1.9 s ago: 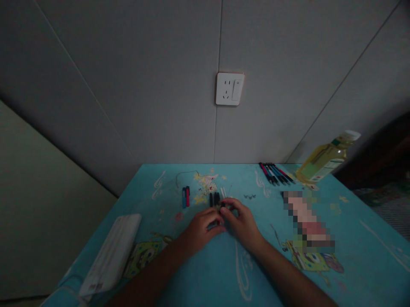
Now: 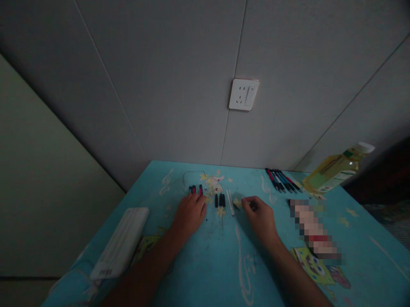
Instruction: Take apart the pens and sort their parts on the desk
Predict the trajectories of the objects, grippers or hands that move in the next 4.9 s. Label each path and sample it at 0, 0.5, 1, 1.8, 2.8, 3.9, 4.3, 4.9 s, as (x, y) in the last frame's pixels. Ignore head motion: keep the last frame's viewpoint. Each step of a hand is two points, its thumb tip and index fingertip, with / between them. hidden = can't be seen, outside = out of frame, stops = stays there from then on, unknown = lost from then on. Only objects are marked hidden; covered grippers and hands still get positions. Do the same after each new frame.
left hand: (205, 205)/(207, 201) (203, 205)/(204, 201) (197, 199)/(201, 195) (221, 209)/(230, 201) (223, 212)/(224, 211) (218, 210)/(226, 208) stops
right hand: (244, 200)/(243, 204) (245, 198)/(245, 194) (246, 200)/(243, 194) (247, 199)/(245, 195) (222, 187)/(221, 188) (255, 184)/(251, 181) (227, 185)/(227, 184) (220, 181)/(219, 180)

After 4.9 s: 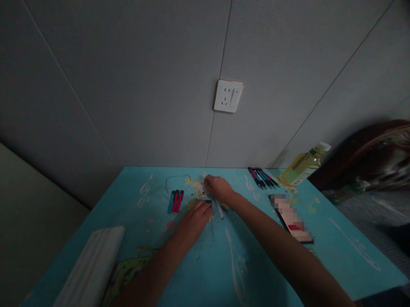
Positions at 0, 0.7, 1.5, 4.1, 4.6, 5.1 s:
bottle of yellow drink: (303, 166) (303, 166) (304, 166) outside outside outside
right hand: (207, 184)/(206, 183) (207, 188)/(201, 184) (298, 165)/(322, 161) outside outside unknown

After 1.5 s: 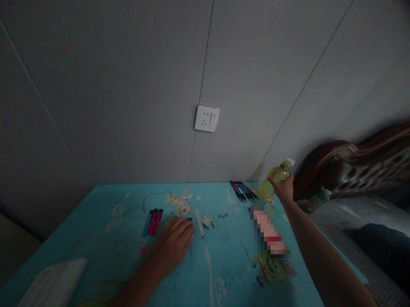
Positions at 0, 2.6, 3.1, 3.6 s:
bottle of yellow drink: (277, 178) outside outside outside
right hand: (271, 178)/(290, 173) outside outside outside

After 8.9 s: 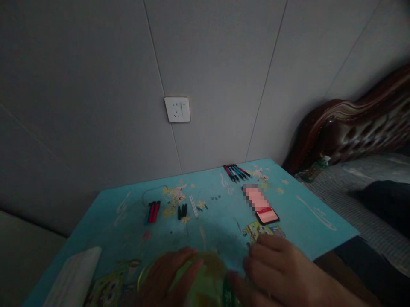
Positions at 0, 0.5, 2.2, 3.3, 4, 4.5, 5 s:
bottle of yellow drink: (199, 280) (199, 266) (261, 153) stops
red pen barrel: (227, 171) (227, 171) (227, 171) (227, 171) (227, 171) (225, 169) (181, 217)
black pen grip section: hidden hidden hidden hidden (232, 177) (232, 176) (190, 214)
left hand: (182, 288)/(198, 266) (183, 274)/(193, 246) (186, 221)/(184, 227) (180, 223)/(179, 227) (181, 225)/(181, 227) (180, 226)/(185, 220) (177, 223)/(185, 213)
right hand: (244, 290)/(238, 278) (232, 255)/(231, 258) (254, 161)/(268, 154) (229, 189)/(230, 188) (231, 179)/(235, 178) (233, 175)/(235, 176) (198, 211)/(196, 217)

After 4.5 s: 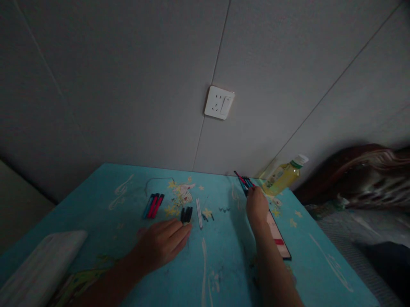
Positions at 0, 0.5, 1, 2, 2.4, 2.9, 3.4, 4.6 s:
red pen barrel: (241, 180) (188, 222) (183, 232) (181, 225) (185, 226) (178, 226) (181, 228) (181, 229)
black pen grip section: (247, 190) (199, 223) (194, 231) (190, 225) (193, 227) (192, 224) (194, 226) (194, 226)
left hand: (185, 234)/(192, 227) (181, 229)/(193, 219) (183, 233)/(186, 232) (174, 235)/(181, 226) (182, 234)/(185, 226) (182, 229)/(182, 228) (184, 230)/(183, 231) (185, 230)/(184, 230)
right hand: (251, 190)/(251, 191) (210, 223)/(204, 227) (203, 235)/(198, 232) (204, 230)/(198, 223) (204, 229)/(198, 223) (236, 209)/(235, 209) (235, 213)/(235, 207) (238, 210)/(236, 206)

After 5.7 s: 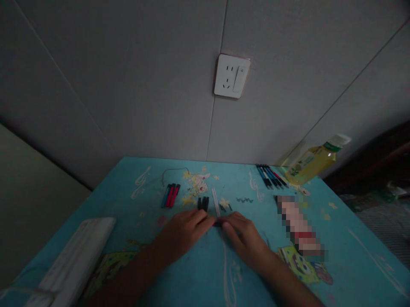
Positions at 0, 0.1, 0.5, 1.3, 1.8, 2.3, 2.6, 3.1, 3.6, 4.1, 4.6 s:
red pen barrel: (209, 222) (207, 225) (207, 228) (203, 226) (204, 227) (203, 225) (197, 216) (182, 197) (187, 203) (189, 204) (197, 212)
black pen grip section: (219, 223) (219, 226) (217, 227) (215, 226) (216, 227) (220, 226) (226, 217) (226, 214) (212, 206) stops
white pen refill: hidden hidden hidden hidden hidden (211, 225) (214, 217) (196, 192) (201, 199) (204, 201) (210, 212)
left hand: (207, 226)/(213, 221) (207, 228)/(213, 223) (207, 231)/(209, 230) (204, 229)/(207, 224) (205, 230)/(207, 225) (206, 228)/(206, 224) (195, 221)/(210, 214) (182, 202)/(192, 192) (187, 207)/(196, 201) (188, 208)/(198, 202) (193, 215)/(203, 208)
right hand: (225, 227)/(217, 229) (222, 227)/(220, 239) (220, 228)/(219, 235) (216, 236)/(213, 223) (214, 238)/(214, 219) (218, 230)/(215, 225) (226, 222)/(220, 216) (222, 213)/(218, 208) (216, 209)/(213, 197) (232, 207)/(228, 206) (221, 213)/(219, 205)

